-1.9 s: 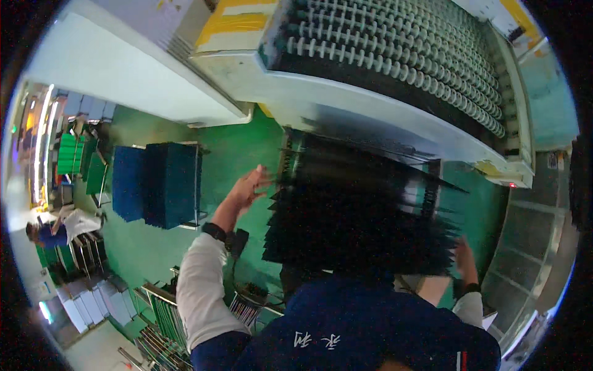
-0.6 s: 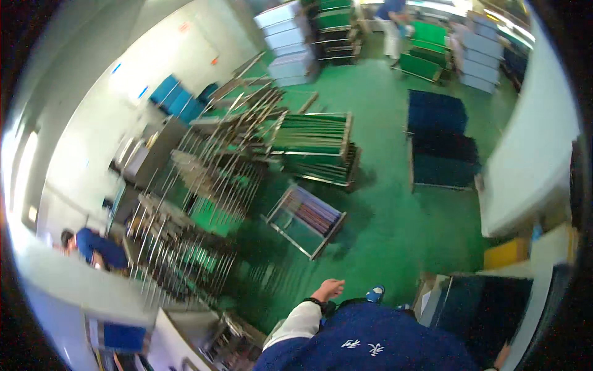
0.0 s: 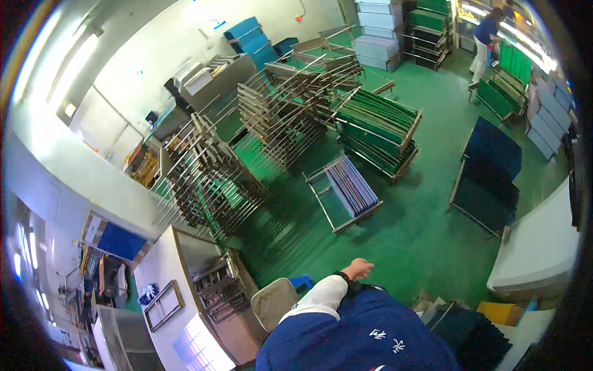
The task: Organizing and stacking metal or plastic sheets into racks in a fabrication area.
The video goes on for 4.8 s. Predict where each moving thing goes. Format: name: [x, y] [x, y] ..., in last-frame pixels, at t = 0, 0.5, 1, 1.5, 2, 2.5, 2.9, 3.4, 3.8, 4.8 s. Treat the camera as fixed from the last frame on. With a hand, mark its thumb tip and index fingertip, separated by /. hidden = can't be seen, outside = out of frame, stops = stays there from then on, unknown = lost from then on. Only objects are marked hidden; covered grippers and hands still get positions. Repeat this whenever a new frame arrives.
left hand: [373, 265]/[370, 268] [361, 269]/[358, 272] [353, 268]/[352, 273] [345, 271]/[342, 276] [342, 276]/[340, 282] [354, 274]/[350, 277] [395, 261]/[391, 262] [402, 261]/[399, 259] [398, 259]/[394, 257] [388, 274]/[387, 267]
right hand: [466, 351]/[463, 357] [472, 333]/[471, 337] [476, 307]/[476, 309] [474, 291]/[474, 292] [476, 296]/[475, 297] outside unknown

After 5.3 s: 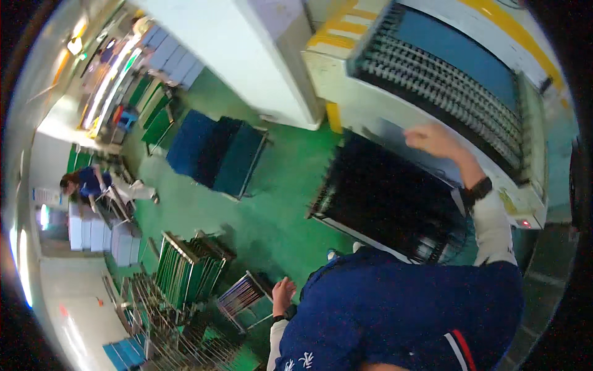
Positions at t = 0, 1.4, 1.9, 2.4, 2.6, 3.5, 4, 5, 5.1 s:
blue rectangular sheet: hidden [402, 161] [426, 138] [454, 108] [471, 121] [456, 103] [458, 100] [453, 97] [453, 97]
left hand: [284, 279]/[287, 279] [290, 272]/[293, 274] [294, 264]/[297, 267] [291, 264]/[293, 262] [293, 270]/[292, 265] [294, 264]/[297, 266] stops
right hand: [411, 143]/[411, 137] [442, 149]/[450, 136] unknown

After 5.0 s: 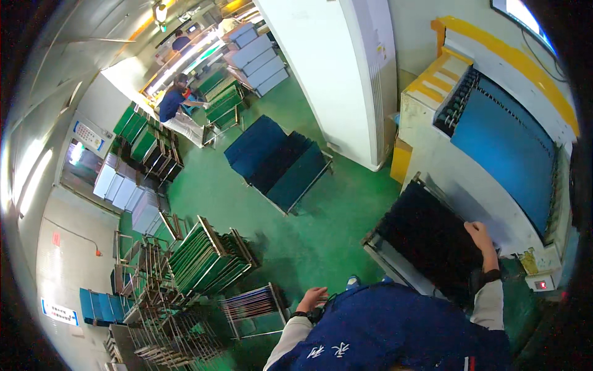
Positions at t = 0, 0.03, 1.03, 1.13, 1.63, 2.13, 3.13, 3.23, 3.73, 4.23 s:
right hand: [466, 226]/[469, 231] [466, 224]/[469, 230] [468, 227]/[475, 226] [468, 227]/[475, 225] [472, 224]/[478, 222] [472, 224]/[480, 221] stops

